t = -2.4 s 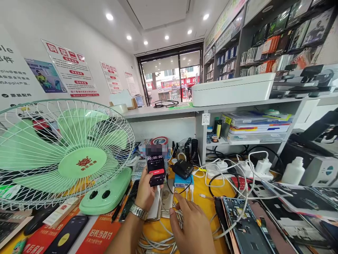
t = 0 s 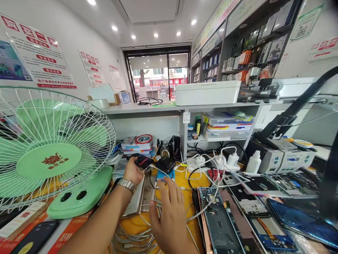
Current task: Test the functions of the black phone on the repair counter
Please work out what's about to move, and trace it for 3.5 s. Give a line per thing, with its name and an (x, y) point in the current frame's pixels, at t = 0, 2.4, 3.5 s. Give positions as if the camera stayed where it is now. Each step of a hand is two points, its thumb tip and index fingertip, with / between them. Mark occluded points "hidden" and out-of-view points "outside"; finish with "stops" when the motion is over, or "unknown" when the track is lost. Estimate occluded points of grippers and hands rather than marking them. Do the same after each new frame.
right hand: (156, 199)/(159, 179) outside (155, 195)/(152, 196)

